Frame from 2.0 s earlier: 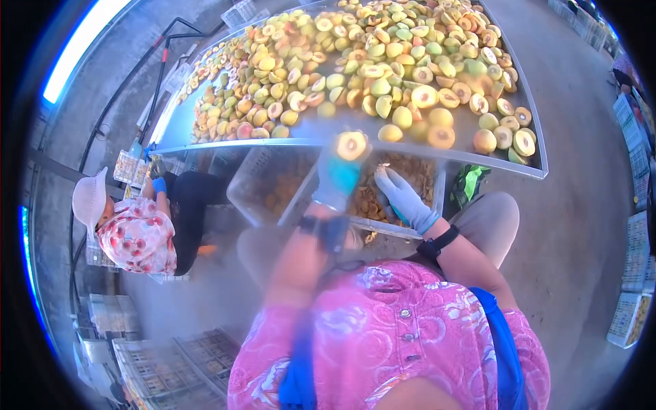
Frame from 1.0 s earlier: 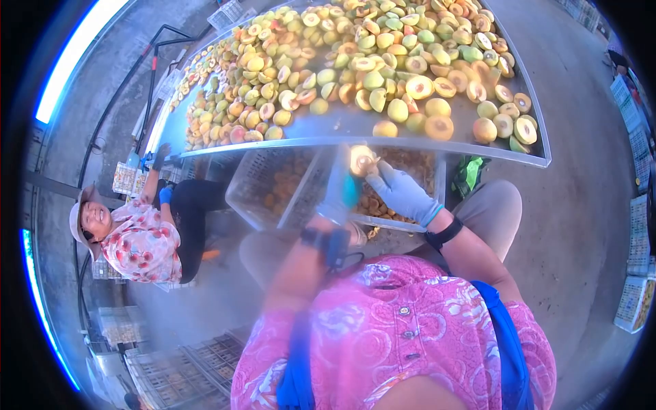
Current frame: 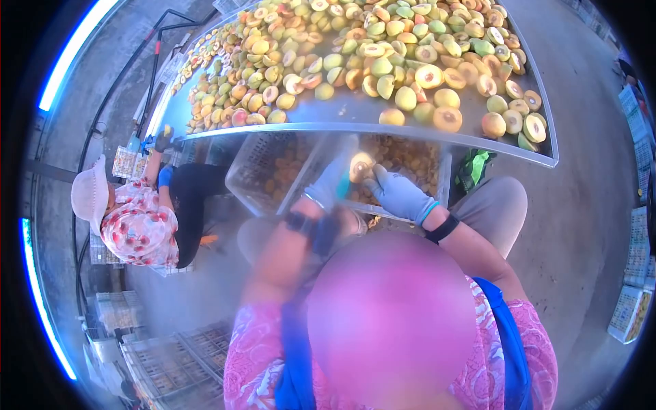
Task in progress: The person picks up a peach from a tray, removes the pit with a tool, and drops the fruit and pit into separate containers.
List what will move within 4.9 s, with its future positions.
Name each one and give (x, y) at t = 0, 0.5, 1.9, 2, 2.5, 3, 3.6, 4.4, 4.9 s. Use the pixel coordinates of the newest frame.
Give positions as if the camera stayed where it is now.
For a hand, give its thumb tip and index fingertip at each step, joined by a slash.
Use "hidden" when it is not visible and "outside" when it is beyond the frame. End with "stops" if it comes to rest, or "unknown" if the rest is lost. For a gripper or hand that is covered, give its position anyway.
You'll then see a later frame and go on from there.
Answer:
metal pitting tool: (370, 174) (364, 160) (364, 186) (363, 185) (357, 184) (355, 187) (373, 174) (387, 148) (377, 151)
yellow peach half: (361, 167) (359, 151) (362, 174) (363, 174) (358, 175) (356, 178) hidden hidden hidden
yellow peach half: (392, 118) (392, 118) (392, 118) (392, 118) (392, 118) (392, 118) (392, 118) (374, 117) (355, 142)
left hand: (351, 137)/(371, 155) (344, 139)/(360, 136) (346, 140)/(368, 169) (350, 140)/(368, 170) (335, 143)/(361, 164) (338, 146)/(362, 167) (278, 126)/(274, 122) (367, 112)/(374, 105) (337, 134)/(356, 128)
right hand: (370, 183)/(376, 178) (365, 166)/(359, 171) (368, 186)/(373, 203) (365, 187)/(368, 204) (364, 184)/(368, 206) (361, 190)/(364, 208) (377, 173)/(373, 189) (396, 152)/(386, 168) (381, 157)/(369, 171)

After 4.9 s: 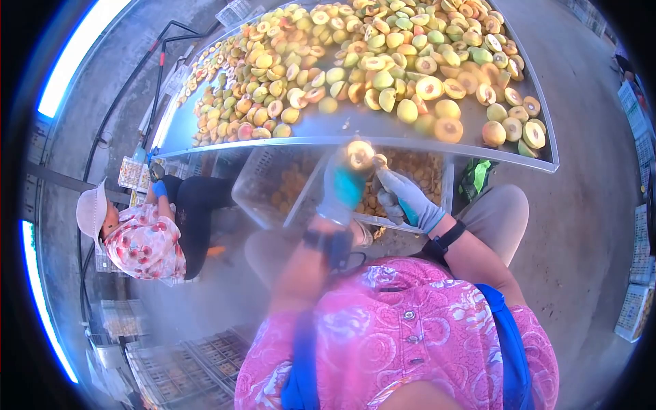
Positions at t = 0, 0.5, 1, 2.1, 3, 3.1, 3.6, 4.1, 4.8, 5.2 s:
metal pitting tool: (380, 164) (382, 169) (374, 176) (373, 180) (370, 174) (373, 171) (373, 181) (371, 184) (370, 170) (373, 157)
yellow peach half: (359, 156) (357, 167) (363, 171) (362, 175) (362, 164) (366, 164) (363, 169) (368, 171) hidden hidden
yellow-green peach half: (328, 106) (328, 106) (328, 106) (328, 106) (328, 106) (328, 106) (328, 106) (328, 106) (327, 101) (343, 107)
left hand: (341, 148)/(360, 141) (342, 152)/(362, 154) (349, 157)/(368, 162) (356, 168)/(367, 172) (357, 160)/(355, 152) (354, 153)/(360, 151) (344, 147)/(369, 157) (349, 142)/(379, 162) (334, 107)/(321, 98) (350, 112)/(339, 106)
right hand: (383, 170)/(373, 184) (382, 179)/(382, 178) (375, 186)/(374, 179) (368, 186)/(369, 181) (365, 179)/(356, 186) (366, 178)/(356, 188) (369, 185)/(357, 199) (371, 186)/(372, 205) (377, 170)/(367, 185) (379, 160)/(372, 176)

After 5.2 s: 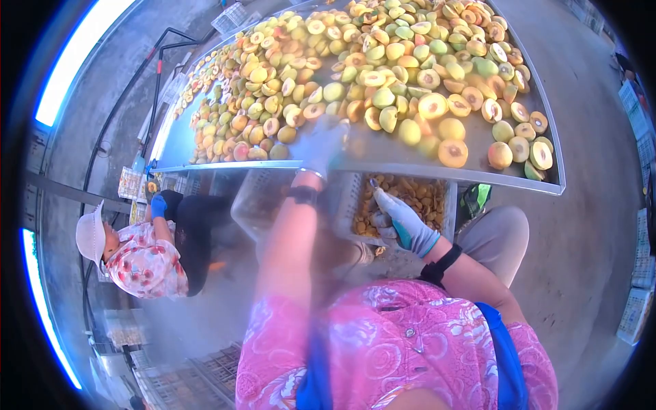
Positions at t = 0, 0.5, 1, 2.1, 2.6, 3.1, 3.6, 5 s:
metal pitting tool: (374, 188) (379, 183) (372, 192) (356, 220) (353, 213) (361, 194) (379, 185) (370, 196)
yellow-green peach half: (341, 128) (360, 174) (361, 185) (333, 202) hidden hidden hidden hidden
orange-fleshed peach half: (314, 112) (314, 112) (314, 112) (314, 112) (314, 112) (329, 138) (359, 165) (365, 184)
left hand: (349, 133)/(338, 126) (359, 165)/(365, 158) (354, 170)/(372, 169) (312, 175)/(339, 180) (309, 116)/(291, 97) (333, 144)/(321, 129) (342, 154)/(355, 149) (342, 165)/(368, 170)
right hand: (380, 191)/(373, 207) (378, 190)/(375, 192) (370, 195)/(369, 194) (373, 219)/(358, 232) (363, 218)/(347, 225) (367, 197)/(361, 212) (377, 194)/(372, 193) (372, 201)/(363, 210)

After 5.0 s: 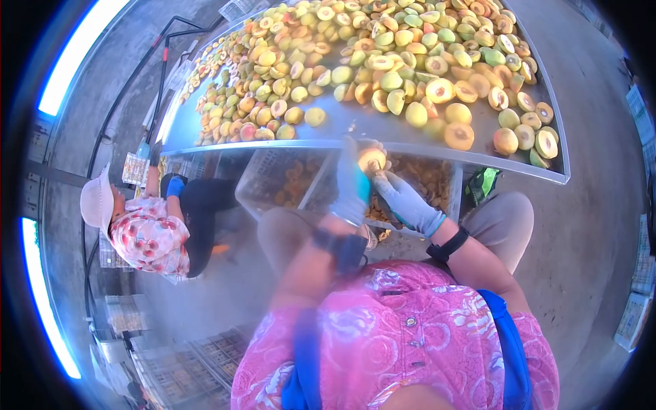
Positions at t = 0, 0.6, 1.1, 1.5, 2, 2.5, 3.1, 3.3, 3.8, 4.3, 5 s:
metal pitting tool: (376, 173) (375, 177) (371, 180) (371, 180) (376, 180) (380, 175) (372, 186) (371, 188) (374, 191) (370, 188) (367, 190)
orange-fleshed peach half: (371, 161) (371, 163) (366, 166) (368, 168) (372, 167) (352, 167) (362, 179) (363, 183) (366, 181) stops
left hand: (349, 141)/(375, 148) (350, 150)/(370, 151) (343, 146)/(369, 151) (348, 149)/(371, 153) (353, 151)/(375, 152) (347, 164)/(347, 150) (340, 164)/(365, 159) (343, 164)/(367, 166) (365, 160)/(373, 176) (341, 153)/(370, 160) (346, 153)/(373, 168)
right hand: (379, 178)/(369, 187) (376, 183)/(367, 189) (371, 184)/(361, 191) (373, 187)/(363, 192) (376, 184)/(364, 192) (379, 181)/(378, 182) (371, 194)/(374, 194) (370, 195)/(372, 195) (370, 195)/(368, 195) (370, 190)/(358, 204) (370, 191)/(367, 207)

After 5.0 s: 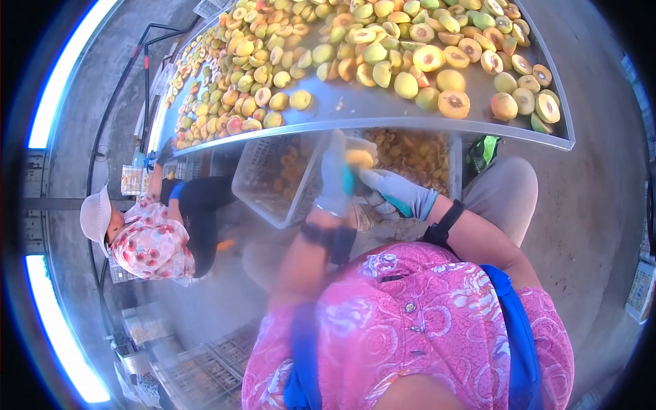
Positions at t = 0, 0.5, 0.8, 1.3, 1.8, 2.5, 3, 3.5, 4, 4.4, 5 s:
metal pitting tool: (360, 170) (357, 178) (354, 181) (370, 156) (366, 152) (370, 141) (371, 148) (367, 156) (362, 165) (362, 171) (360, 177)
orange-fleshed peach half: (359, 159) (357, 166) (355, 169) (286, 158) hidden hidden hidden hidden hidden hidden hidden
pale yellow peach half: (300, 100) (300, 100) (300, 100) (300, 100) (303, 95) (347, 133) (360, 146) (362, 145) (359, 153) (363, 159) (361, 167)
left hand: (333, 134)/(365, 147) (338, 138)/(366, 157) (334, 143)/(364, 159) (263, 148)/(276, 139) (312, 101)/(296, 90) (349, 132)/(348, 119) (352, 141)/(358, 128) (336, 131)/(360, 131) (332, 128)/(360, 139) (335, 129)/(365, 147) (337, 134)/(364, 158)
right hand: (363, 171)/(362, 189) (360, 179)/(358, 198) (358, 183)/(360, 200) (376, 161)/(372, 178) (370, 159)/(353, 171) (375, 143)/(361, 161) (372, 157)/(364, 158) (367, 160)/(358, 170) (364, 168)/(354, 185) (364, 171)/(354, 191) (362, 177)/(354, 197)

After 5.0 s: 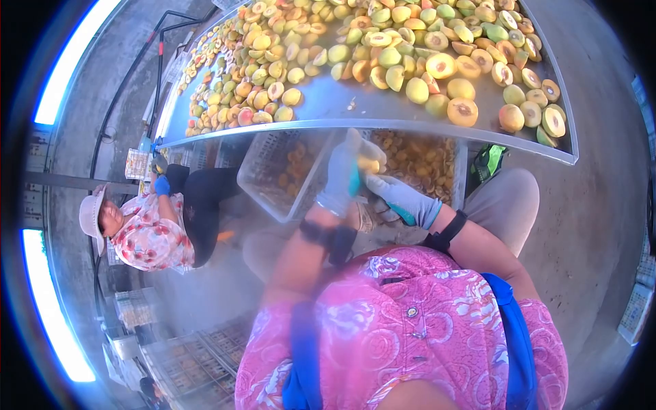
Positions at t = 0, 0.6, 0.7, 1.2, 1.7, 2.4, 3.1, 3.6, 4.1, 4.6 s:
left hand: (348, 131)/(372, 156) (358, 143)/(375, 169) (355, 142)/(372, 169) (349, 137)/(372, 155) (344, 135)/(371, 145) (357, 140)/(364, 131) (376, 124)/(374, 110) (382, 117)/(385, 108) (372, 108)/(371, 97) (384, 102)/(379, 102)
right hand: (369, 176)/(359, 194) (366, 180)/(363, 198) (366, 180)/(365, 199) (365, 179)/(361, 197) (378, 173)/(375, 194) (379, 162)/(386, 146) (450, 117)/(464, 101) (423, 103)/(438, 78) (409, 102)/(418, 89) (394, 26)/(400, 16)

